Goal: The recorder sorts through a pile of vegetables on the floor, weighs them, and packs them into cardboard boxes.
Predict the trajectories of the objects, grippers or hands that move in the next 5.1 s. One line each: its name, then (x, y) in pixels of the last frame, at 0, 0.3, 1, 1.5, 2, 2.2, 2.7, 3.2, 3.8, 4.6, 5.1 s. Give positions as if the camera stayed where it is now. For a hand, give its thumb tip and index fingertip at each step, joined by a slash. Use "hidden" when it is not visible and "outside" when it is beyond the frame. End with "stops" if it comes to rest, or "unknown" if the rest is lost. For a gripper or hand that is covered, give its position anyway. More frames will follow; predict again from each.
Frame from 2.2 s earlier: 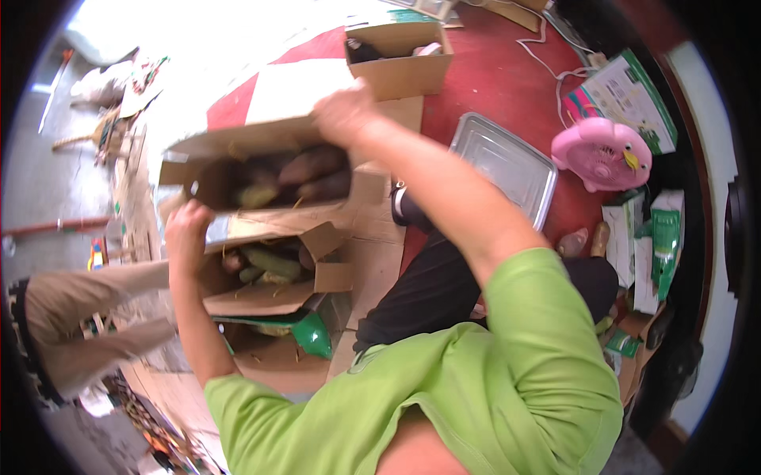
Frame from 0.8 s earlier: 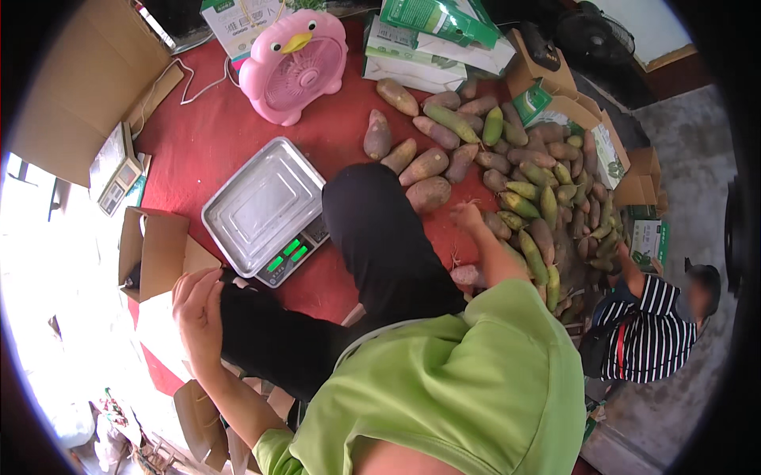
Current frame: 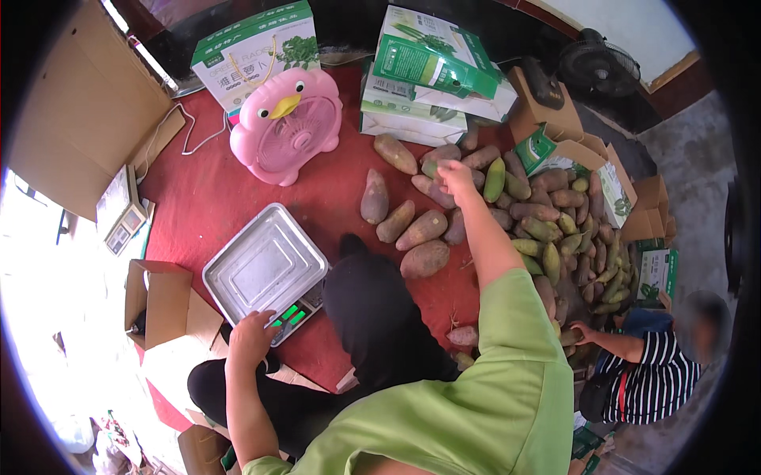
green and white gift box with yellow handles: (440, 59) (440, 59) (434, 62) (467, 80) (492, 158) (464, 153) (246, 202) (207, 265) (225, 268) (233, 271) (221, 275)
left hand: (277, 329)/(273, 315) (279, 330)/(275, 319) (284, 333)/(278, 319) (281, 330)/(275, 317) (268, 330)/(262, 313) (253, 324)/(242, 302) (184, 325)/(128, 311) (185, 351)/(180, 349) (207, 339)/(205, 337) (217, 340)/(216, 336) (218, 340)/(220, 329)
right hand: (437, 168)/(437, 164) (437, 113)/(446, 105) (442, 77)/(444, 80) (512, 114)/(521, 111) (560, 174)/(560, 155) (575, 196)/(575, 173) (392, 194)/(362, 172) (306, 217)/(293, 206) (307, 224)/(300, 207) (327, 181)/(319, 178) (240, 264)/(230, 258)

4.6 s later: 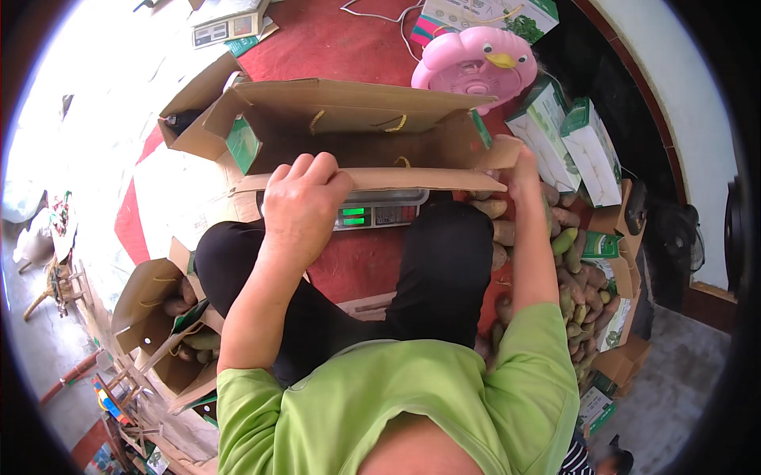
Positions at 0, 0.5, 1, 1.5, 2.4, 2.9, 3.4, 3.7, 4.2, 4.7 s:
green and white gift box with yellow handles: (357, 137) (347, 131) (351, 121) (351, 129) (391, 145) (381, 146) (399, 152) (383, 156) (377, 151) (367, 153)
long green radish: (515, 347) (515, 347) (515, 347) (515, 347) (515, 347) (515, 347) (511, 335) (502, 329) (505, 309) (491, 128)
left hand: (333, 188)/(337, 184) (327, 189)/(339, 179) (331, 198)/(338, 194) (329, 190)/(340, 180) (326, 169)/(326, 149) (291, 137)/(295, 122) (318, 154)/(323, 140) (333, 167)/(338, 146) (337, 172)/(342, 164) (335, 176)/(344, 167)
right hand: (505, 142)/(499, 134) (390, 137)/(377, 124) (379, 112)/(371, 89) (382, 132)/(368, 105) (507, 284)/(510, 275) (451, 357)/(451, 352) (483, 352)/(498, 347) (476, 348)/(492, 345) (491, 320)/(490, 314) (533, 181)/(526, 130)

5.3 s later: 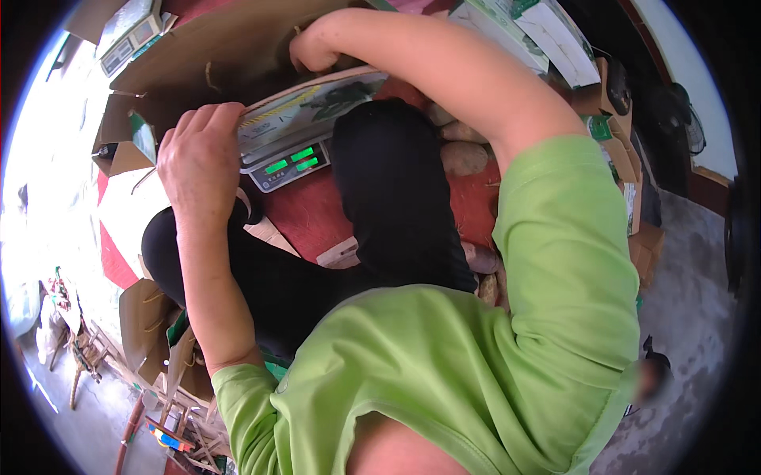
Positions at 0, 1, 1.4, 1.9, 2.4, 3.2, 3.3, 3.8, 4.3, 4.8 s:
green and white gift box with yellow handles: (250, 81) (270, 77) (276, 65) (277, 63) (278, 70) (258, 64) (252, 67) (243, 70) (262, 79) (292, 66)
thick purple-brown radish: (459, 281) (459, 281) (459, 281) (454, 272) (458, 275) (530, 69) (515, 24) (276, 45) hidden hidden
left hand: (227, 124)/(234, 113) (195, 121)/(192, 107) (185, 120)/(183, 108) (188, 125)/(188, 113) (210, 135)/(219, 117) (237, 151)/(240, 134) (239, 154)/(239, 135) (236, 150)/(242, 133) (218, 140)/(226, 123) (208, 136)/(212, 119)
right hand: (326, 71)/(307, 69) (460, 244)/(465, 237) (453, 279)/(453, 270) (428, 278)/(442, 261) (439, 273)/(442, 267) (556, 116)/(594, 74) (560, 71)/(600, 12) (322, 65)/(289, 42) (329, 33)/(304, 13) (480, 182)/(482, 169)

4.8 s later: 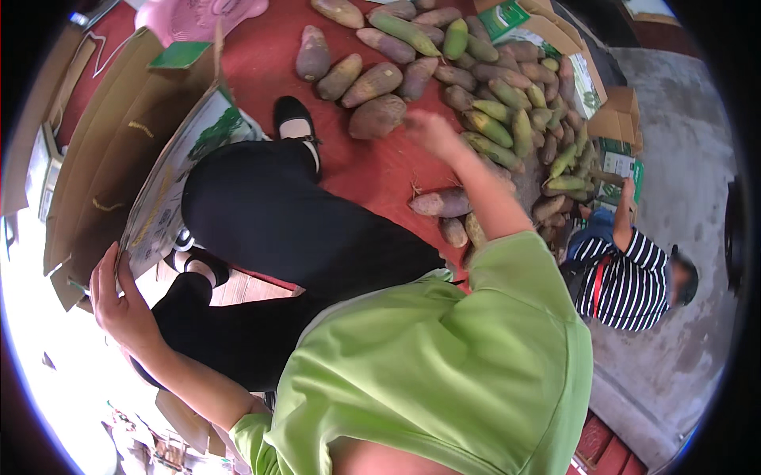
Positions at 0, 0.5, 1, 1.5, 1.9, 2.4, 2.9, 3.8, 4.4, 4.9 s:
green and white gift box with yellow handles: (143, 160) (150, 160) (145, 159) (126, 163) (109, 191) (105, 220) (103, 215) (142, 172) (149, 163) (151, 165)
slender brown radish: (491, 174) (491, 174) (484, 172) (484, 172) (431, 108) (114, 156) hidden hidden hidden hidden
left hand: (118, 265)/(113, 250) (106, 263)/(101, 251) (110, 268)/(105, 255) (130, 258)/(118, 243) (149, 271)/(136, 253) (166, 278)/(148, 252) (164, 270)/(146, 247) (124, 255)/(120, 237) (95, 272)/(90, 255) (99, 270)/(95, 249)
right hand: (405, 134)/(401, 119) (473, 172)/(475, 163) (494, 187)/(499, 172) (482, 191)/(496, 179) (447, 135)/(447, 116) (165, 127)/(144, 102) (163, 214)/(154, 202) (418, 105)/(412, 92) (462, 205)/(465, 199) (485, 211)/(501, 187)

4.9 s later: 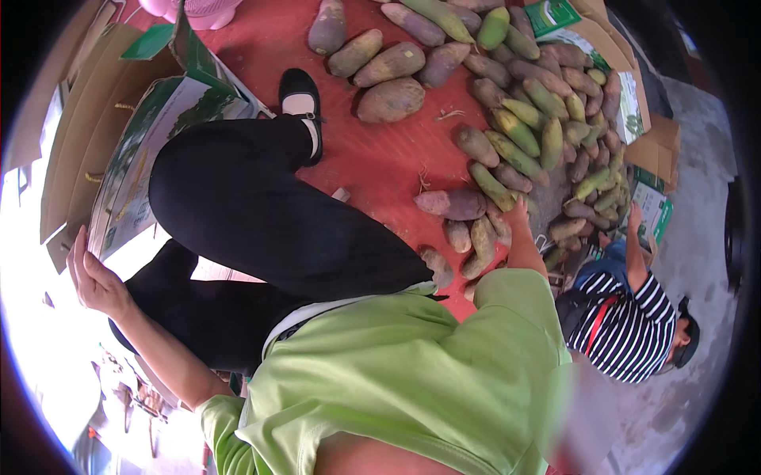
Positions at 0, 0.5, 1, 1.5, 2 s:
green and white gift box with yellow handles: (131, 148) (116, 156) (97, 169) (89, 194) (86, 204)
long green radish: (491, 186) (482, 183) (458, 172) (137, 26) (98, 194)
left hand: (80, 251)/(80, 229) (91, 248)/(91, 232) (128, 244)/(109, 235) (131, 256)/(119, 237) (131, 258)/(120, 234)
right hand: (496, 216)/(518, 194) (488, 212)/(510, 201) (475, 185)/(477, 183) (250, 36)/outside (139, 167)/(142, 129)

